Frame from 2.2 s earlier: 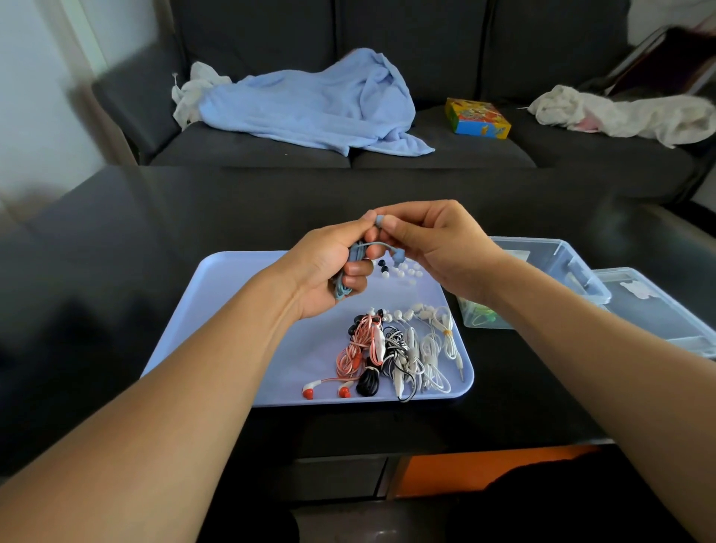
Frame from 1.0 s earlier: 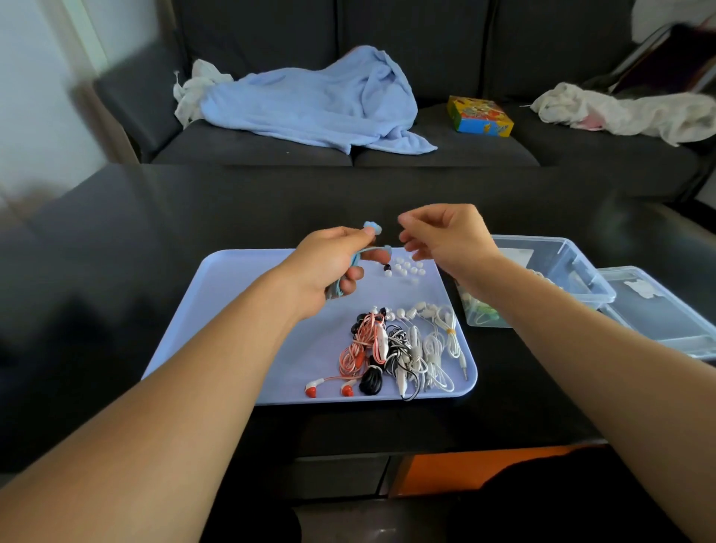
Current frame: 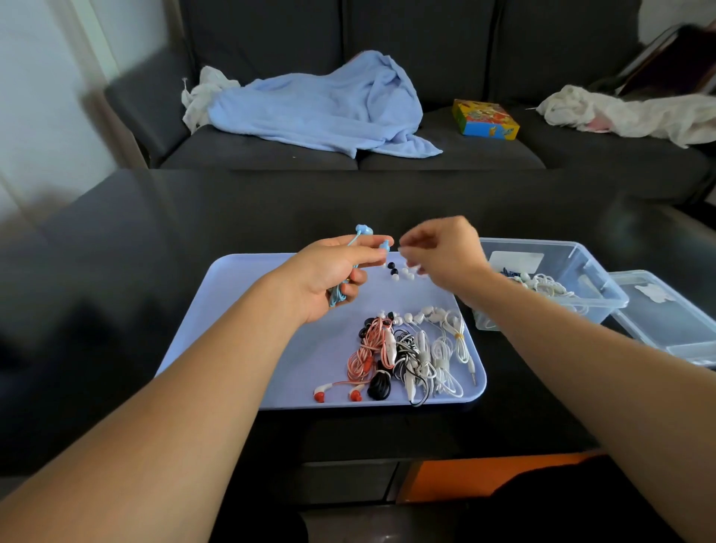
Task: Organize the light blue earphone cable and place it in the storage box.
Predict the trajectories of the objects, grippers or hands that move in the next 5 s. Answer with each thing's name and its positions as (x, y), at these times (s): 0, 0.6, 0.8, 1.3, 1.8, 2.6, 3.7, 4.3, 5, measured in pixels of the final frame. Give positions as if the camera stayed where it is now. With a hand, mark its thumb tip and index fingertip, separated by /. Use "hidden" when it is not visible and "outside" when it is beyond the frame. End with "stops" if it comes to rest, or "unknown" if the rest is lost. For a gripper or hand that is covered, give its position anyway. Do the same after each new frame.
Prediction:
light blue earphones: (339, 289) (344, 289) (344, 289) (344, 285) (344, 230) (356, 226) (367, 239) (377, 238) (379, 285)
translucent white ear tip: hidden (403, 234) (398, 235) (390, 236) (388, 234) (394, 222) hidden hidden hidden
left hand: (383, 255)/(393, 244) (387, 243)/(392, 247) (390, 243)/(394, 245) (379, 231)/(382, 235) (378, 228)/(381, 228) (383, 217)/(385, 216) (389, 229)/(396, 222) (396, 228)/(404, 221) (425, 246)/(432, 251)
right hand: (408, 251)/(405, 246) (409, 235)/(404, 229) (404, 237)/(400, 230) (396, 240)/(392, 233) (393, 239)/(387, 233) (393, 231)/(395, 224) (389, 222)/(382, 226) (399, 222)/(394, 224) (422, 261)/(415, 235)

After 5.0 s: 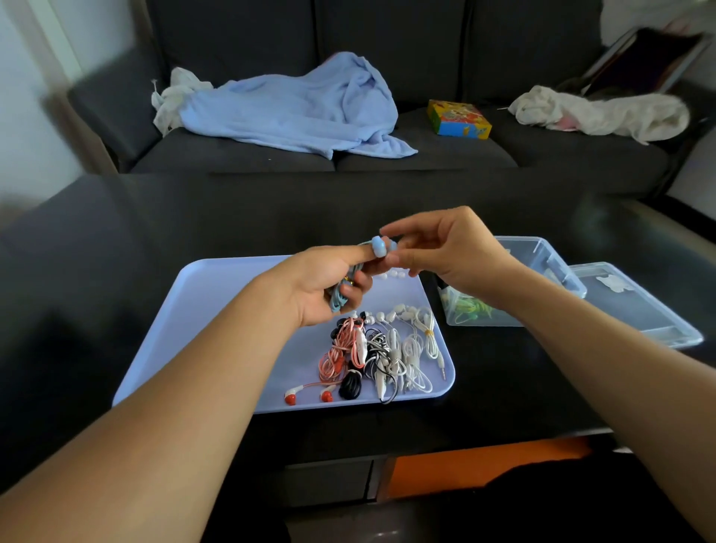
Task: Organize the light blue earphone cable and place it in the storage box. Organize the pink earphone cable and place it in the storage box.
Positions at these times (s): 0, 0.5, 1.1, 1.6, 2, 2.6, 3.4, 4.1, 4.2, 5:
light blue earphones: (345, 286) (385, 281) (510, 265) (489, 275) (496, 275) (508, 275) stops
pink earphones: (340, 353) (340, 353) (340, 353) (340, 353) (340, 353) (333, 359) (339, 237) (295, 288) (297, 298) (307, 316)
left hand: (391, 246)/(397, 250) (431, 241)/(436, 248) (480, 217)/(493, 233) (450, 254)/(454, 257) (392, 266)/(391, 280) (309, 299)/(308, 317) (313, 199)/(359, 280) (315, 228)/(327, 265) (317, 239)/(327, 266) (318, 222)/(316, 255)
right hand: (389, 261)/(382, 235) (426, 253)/(419, 240) (540, 226)/(529, 221) (490, 282)/(483, 284) (413, 270)/(410, 268) (322, 372)/(322, 355) (330, 212)/(331, 225) (383, 265)/(385, 261) (389, 270)/(389, 267) (341, 233)/(338, 240)

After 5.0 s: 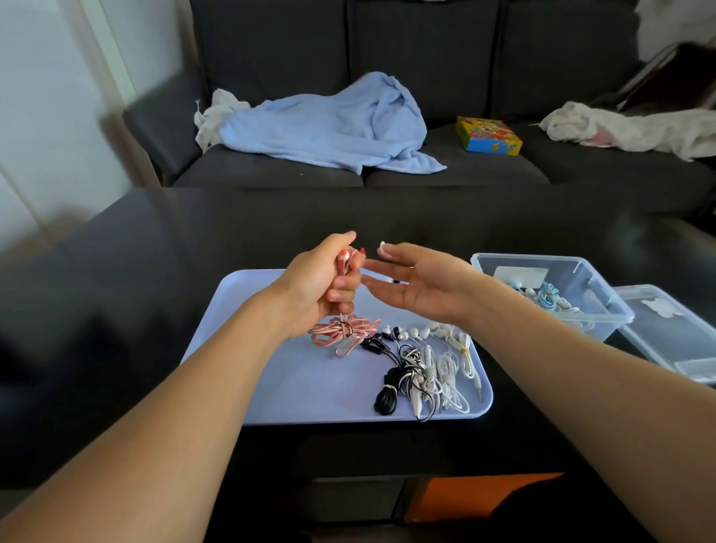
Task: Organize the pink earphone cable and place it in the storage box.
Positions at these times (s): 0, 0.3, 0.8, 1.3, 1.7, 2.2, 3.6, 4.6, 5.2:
left hand: (358, 238)/(355, 270) (364, 240)/(354, 271) (372, 242)/(374, 264) (378, 244)/(381, 247) (376, 245)/(381, 251) (382, 242)/(382, 255) (380, 240)/(379, 255) (383, 243)/(383, 251) (380, 236)/(381, 250)
right hand: (378, 249)/(375, 256) (376, 249)/(364, 254) (388, 250)/(376, 251) (393, 249)/(382, 250) (394, 251)/(382, 252) (401, 249)/(390, 252) (395, 253)/(386, 251) (397, 250)/(390, 250) (393, 247)/(386, 249)

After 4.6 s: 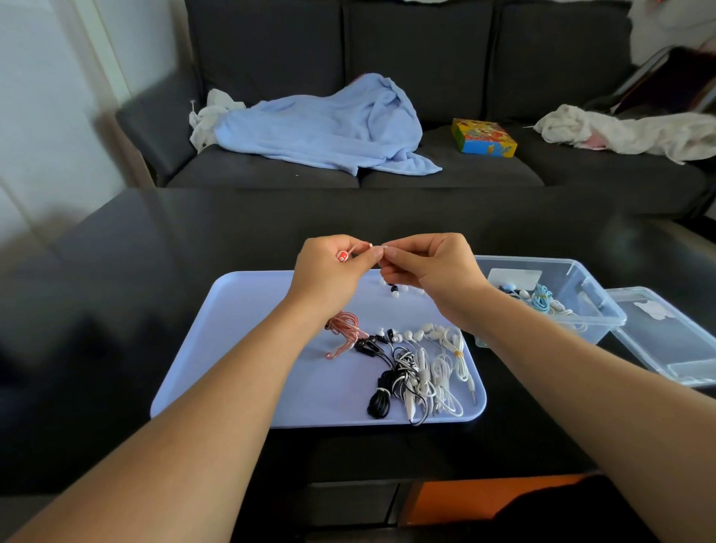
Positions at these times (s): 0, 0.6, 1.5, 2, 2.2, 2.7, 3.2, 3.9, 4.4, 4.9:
pink earphones: (346, 327) (345, 325) (346, 325) (347, 327) (354, 330) (363, 333) (373, 327) (372, 326) (339, 330) (350, 323)
left hand: (377, 245)/(377, 254) (374, 238)/(375, 253) (378, 239)/(361, 265) (372, 236)/(368, 258) (370, 238)/(376, 253) (369, 240)/(373, 249) (371, 238)/(375, 248) (371, 241)/(372, 252) (374, 256)/(377, 268) (370, 235)/(379, 236)
right hand: (391, 252)/(384, 252) (387, 250)/(380, 252) (386, 249)/(379, 254) (380, 246)/(372, 246) (372, 254)/(375, 248) (369, 249)/(372, 247) (374, 246)/(376, 238) (376, 246)/(371, 238) (382, 266)/(379, 266) (386, 238)/(373, 247)

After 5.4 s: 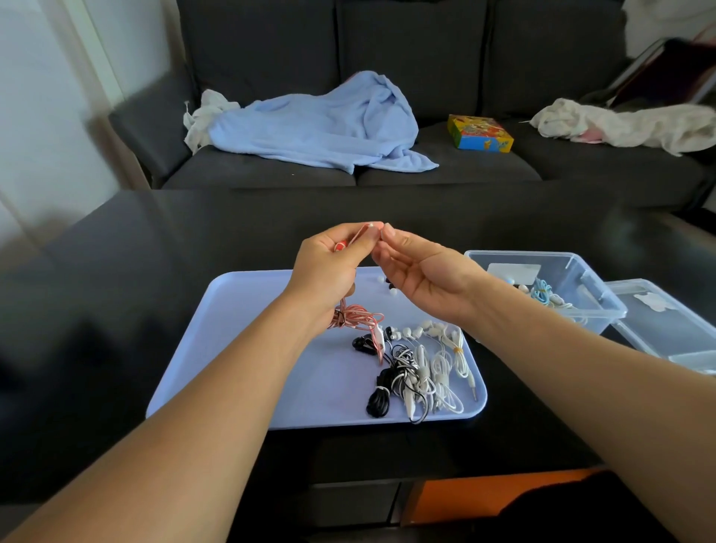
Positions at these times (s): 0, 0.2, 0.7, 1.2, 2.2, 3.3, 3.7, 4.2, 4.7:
pink earphones: (357, 318) (359, 317) (355, 316) (352, 317) (318, 329) (353, 317) (362, 319) (361, 320) (368, 317)
left hand: (374, 228)/(384, 226) (380, 226)/(387, 224) (383, 228)/(387, 225) (378, 237)/(382, 235) (328, 263)/(332, 275) (360, 257)/(370, 254) (373, 262)/(370, 257) (373, 265)/(367, 261) (374, 263)/(379, 254)
right hand: (383, 230)/(373, 229) (385, 234)/(376, 230) (392, 237)/(379, 232) (387, 246)/(379, 242) (387, 289)/(409, 286) (383, 264)/(373, 265) (379, 258)/(368, 257) (377, 261)/(370, 260) (381, 260)/(372, 261)

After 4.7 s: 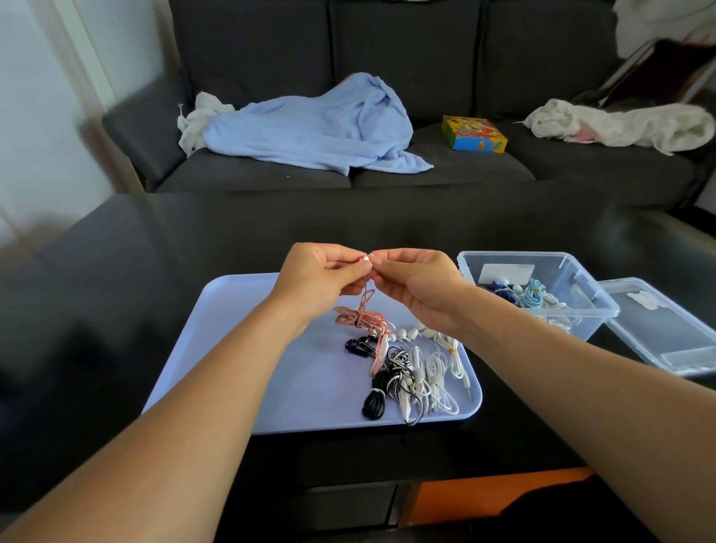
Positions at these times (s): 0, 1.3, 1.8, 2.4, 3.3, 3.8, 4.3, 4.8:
left hand: (368, 266)/(373, 256) (368, 246)/(378, 234) (368, 242)/(368, 245) (370, 254)/(354, 257) (370, 255)/(353, 258) (369, 256)/(364, 250) (372, 258)/(375, 246) (375, 252)/(364, 235)
right hand: (375, 262)/(367, 263) (379, 244)/(370, 248) (381, 250)/(380, 240) (375, 253)/(364, 258) (380, 253)/(364, 258) (379, 258)/(365, 252) (386, 255)/(374, 256) (386, 256)/(376, 245)

